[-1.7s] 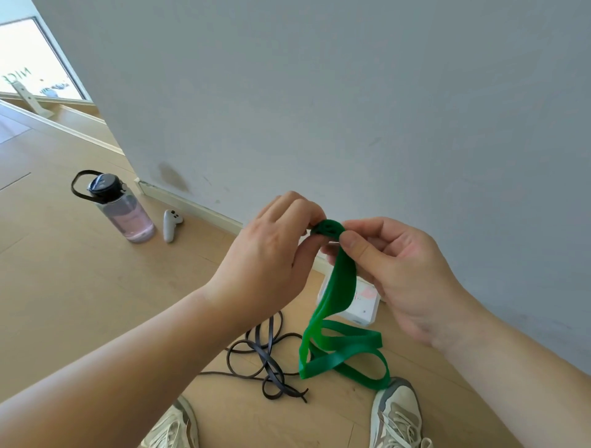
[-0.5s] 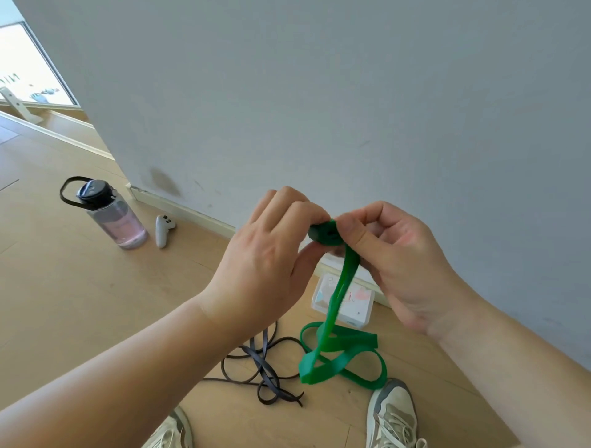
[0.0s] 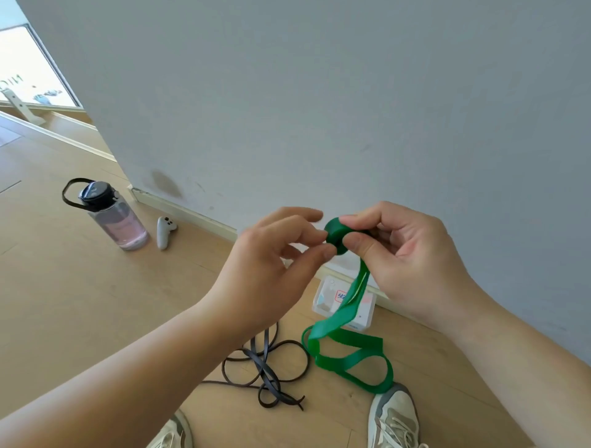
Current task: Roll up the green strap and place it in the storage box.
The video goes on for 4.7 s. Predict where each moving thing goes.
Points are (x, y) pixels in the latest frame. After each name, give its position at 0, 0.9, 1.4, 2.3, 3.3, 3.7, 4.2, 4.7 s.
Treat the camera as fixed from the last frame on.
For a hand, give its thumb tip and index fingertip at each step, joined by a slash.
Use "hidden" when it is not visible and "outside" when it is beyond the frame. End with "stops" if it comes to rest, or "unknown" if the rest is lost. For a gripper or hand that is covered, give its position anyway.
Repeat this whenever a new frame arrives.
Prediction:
green strap: (349, 277) (335, 260) (326, 255) (330, 262) (320, 248) (317, 222) (314, 243) (320, 238)
left hand: (326, 252)/(325, 247) (326, 241)/(313, 229) (313, 256)/(320, 225) (313, 258)/(325, 225) (310, 261)/(320, 225) (314, 238)/(302, 208) (314, 264)/(306, 228) (314, 253)/(299, 232)
right hand: (346, 239)/(339, 228) (334, 233)/(332, 216) (330, 257)/(336, 242) (335, 248)/(320, 239) (326, 263)/(336, 243) (336, 234)/(341, 208) (325, 249)/(324, 233) (337, 241)/(317, 221)

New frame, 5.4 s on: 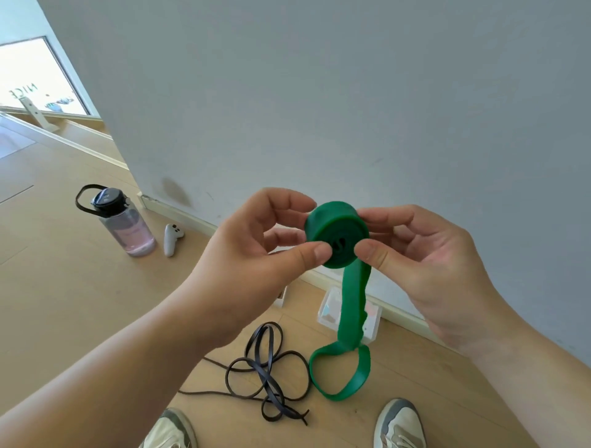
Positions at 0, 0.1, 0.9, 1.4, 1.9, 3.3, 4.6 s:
green strap: (336, 237) (339, 239) (322, 235) (329, 267) (327, 235) (327, 254) (335, 264)
left hand: (327, 254)/(315, 214) (326, 256)/(316, 216) (308, 240)/(301, 212) (324, 276)/(326, 240) (310, 248)/(313, 206) (317, 262)/(309, 229) (312, 268)/(324, 229)
right hand: (364, 251)/(360, 216) (367, 246)/(362, 218) (345, 256)/(348, 218) (349, 263)/(322, 254) (349, 236)/(344, 207) (349, 254)/(348, 222) (350, 255)/(335, 233)

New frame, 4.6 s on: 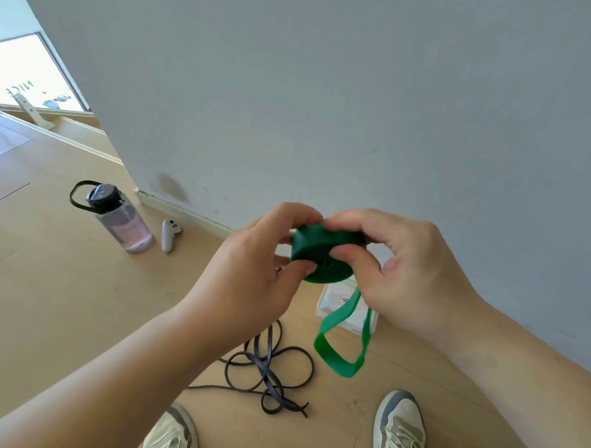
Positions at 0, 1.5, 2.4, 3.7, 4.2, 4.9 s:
green strap: (327, 256) (335, 256) (332, 263) (322, 230) (339, 272) (343, 276)
left hand: (304, 261)/(314, 220) (316, 259)/(307, 234) (308, 267)/(312, 239) (291, 234)/(298, 195) (316, 263)/(328, 217) (324, 276)/(336, 240)
right hand: (342, 246)/(326, 223) (355, 237)/(335, 220) (340, 265)/(339, 241) (357, 224)/(357, 200) (350, 246)/(343, 230) (359, 256)/(355, 240)

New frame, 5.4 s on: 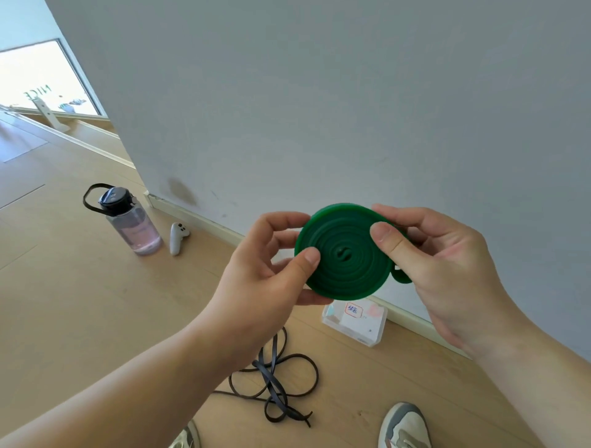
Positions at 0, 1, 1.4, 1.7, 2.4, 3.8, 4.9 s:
green strap: (344, 252) (341, 274) (340, 269) (339, 270) (354, 282) (386, 309) (331, 344)
left hand: (314, 255)/(313, 229) (317, 263)/(336, 228) (314, 255)/(326, 222) (317, 257)/(328, 225) (324, 259)/(324, 244) (359, 297)/(363, 258) (323, 329)/(323, 314)
right hand: (376, 231)/(373, 211) (366, 256)/(374, 227) (368, 261)/(363, 226) (379, 235)/(366, 229) (363, 249)/(361, 234) (380, 257)/(386, 262) (346, 323)/(343, 311)

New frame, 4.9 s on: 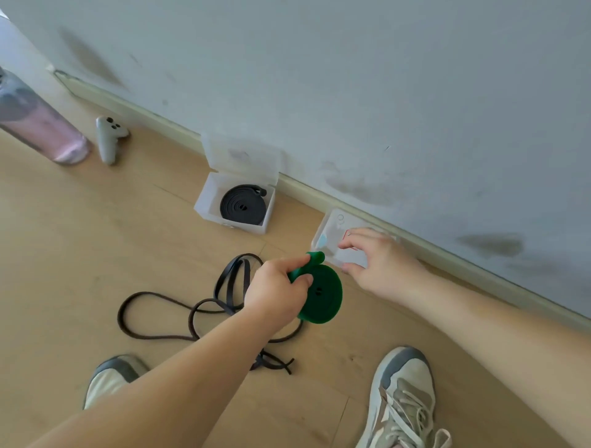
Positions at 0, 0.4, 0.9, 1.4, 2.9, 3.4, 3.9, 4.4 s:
green strap: (319, 291) (323, 288) (317, 281) (311, 292) (332, 296) (328, 299) stops
clear plastic storage box with labeled lid: (344, 238) (348, 241) (339, 250) (333, 251) (330, 266) stops
left hand: (308, 272)/(310, 250) (312, 269)/(312, 252) (308, 263)/(310, 244) (302, 274)/(308, 255) (330, 281)/(331, 268) (315, 268)/(318, 274) (316, 275)/(323, 272) (320, 308)/(321, 277)
right hand: (342, 264)/(338, 246) (347, 272)/(345, 240) (344, 259)/(343, 235) (351, 245)/(347, 235) (346, 279)/(341, 274) (343, 276)/(338, 287) (344, 281)/(341, 293) (335, 315)/(342, 275)

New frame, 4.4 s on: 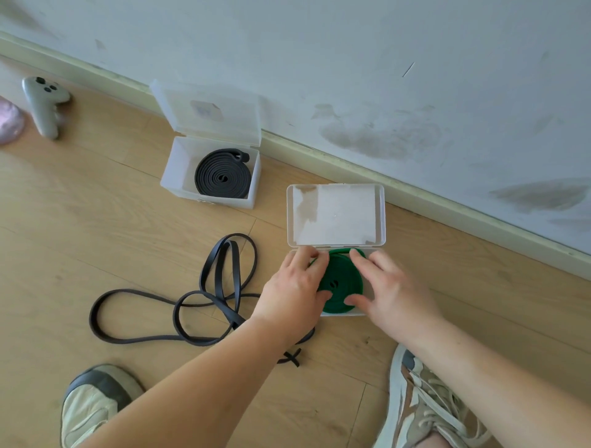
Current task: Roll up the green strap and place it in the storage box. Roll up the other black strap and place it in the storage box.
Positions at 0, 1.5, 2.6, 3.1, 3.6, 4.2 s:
green strap: (338, 282) (354, 254) hidden hidden hidden hidden
long thin black strap: (211, 301) (211, 301) (238, 318) (246, 298) hidden hidden
clear plastic storage box with labeled lid: (336, 247) (369, 232) (415, 268) stops
left hand: (326, 291)/(325, 254) (328, 267)/(333, 235) (239, 255)/(242, 246) (275, 273)/(241, 178) (90, 343)/(0, 389) unknown
right hand: (345, 298)/(350, 250) (365, 252)/(378, 240) (277, 266)/(276, 264) (222, 223)/(249, 230) unknown

